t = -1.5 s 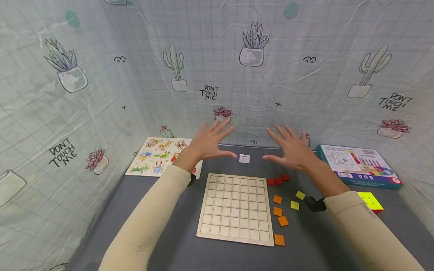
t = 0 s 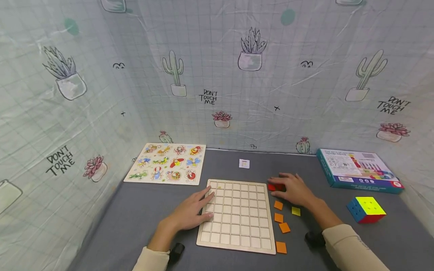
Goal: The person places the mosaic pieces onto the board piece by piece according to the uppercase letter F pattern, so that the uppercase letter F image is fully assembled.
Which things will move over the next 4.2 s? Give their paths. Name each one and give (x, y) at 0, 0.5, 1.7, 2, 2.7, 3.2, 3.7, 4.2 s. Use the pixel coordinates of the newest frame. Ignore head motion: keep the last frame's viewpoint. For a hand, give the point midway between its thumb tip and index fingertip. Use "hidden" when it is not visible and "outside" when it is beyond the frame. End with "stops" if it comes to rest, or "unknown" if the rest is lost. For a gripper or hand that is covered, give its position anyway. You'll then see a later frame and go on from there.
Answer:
red square tile: (271, 187) (270, 187) (261, 178) (243, 186) (228, 191) stops
left hand: (212, 204) (208, 210) stops
right hand: (270, 187) (270, 187) (261, 182) (243, 188) (227, 193) stops

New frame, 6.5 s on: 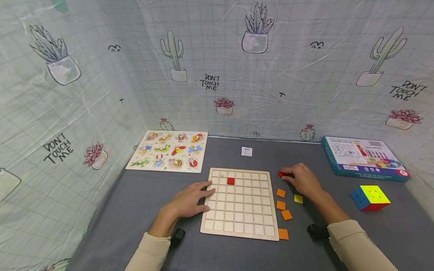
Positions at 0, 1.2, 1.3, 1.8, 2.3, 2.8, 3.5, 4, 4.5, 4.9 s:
red square tile: (281, 174) (266, 170) (261, 172) (244, 181) (238, 181) stops
right hand: (281, 175) (265, 172) (260, 175) (243, 181) (236, 183) (236, 183) (237, 183) (239, 183) (264, 172) (286, 173)

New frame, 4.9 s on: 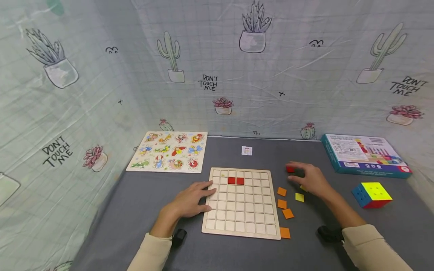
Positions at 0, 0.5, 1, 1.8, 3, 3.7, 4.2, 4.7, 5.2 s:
red square tile: (290, 169) (289, 170) (288, 173) (283, 170) (247, 181) stops
right hand: (286, 172) (287, 173) (288, 175) (283, 170) (247, 182) (247, 183) (247, 183) (251, 179) (278, 173)

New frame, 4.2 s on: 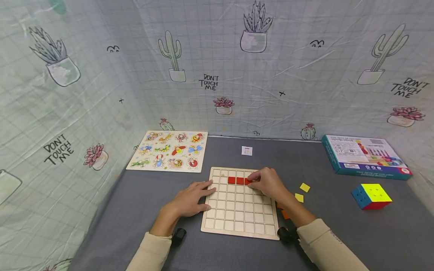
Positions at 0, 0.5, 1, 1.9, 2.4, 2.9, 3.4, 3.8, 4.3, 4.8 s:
orange square tile: (281, 192) (281, 192) (281, 192) (281, 192) (277, 189) (253, 187) (235, 189) (231, 188) stops
right hand: (247, 183) (251, 179) (278, 173) (280, 193) (277, 190) (252, 189) (233, 189) (230, 189) stops

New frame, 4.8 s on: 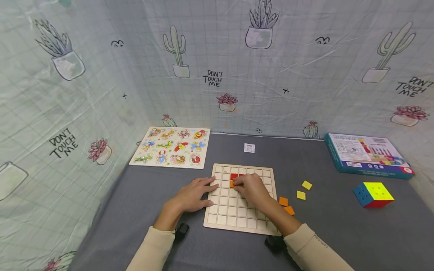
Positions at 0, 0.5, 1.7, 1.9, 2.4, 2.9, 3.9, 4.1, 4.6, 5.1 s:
orange square tile: (283, 201) (283, 201) (283, 201) (283, 202) (285, 203) (286, 203) (252, 188) (243, 191) (234, 191) (232, 192)
right hand: (232, 187) (232, 188) (281, 202) (281, 204) (282, 205) (281, 204) (252, 191) (241, 193) (232, 193) (230, 194)

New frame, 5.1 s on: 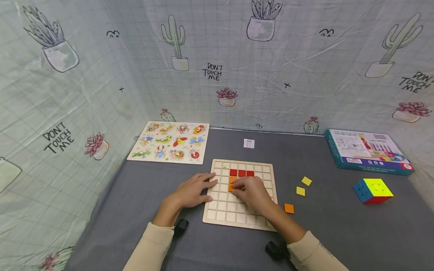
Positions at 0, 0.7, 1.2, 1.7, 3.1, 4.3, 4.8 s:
orange square tile: (289, 209) (289, 209) (289, 209) hidden (289, 208) (287, 203) (268, 196)
right hand: (230, 190) (230, 191) (230, 191) (240, 191) (287, 210) (286, 206) (267, 198)

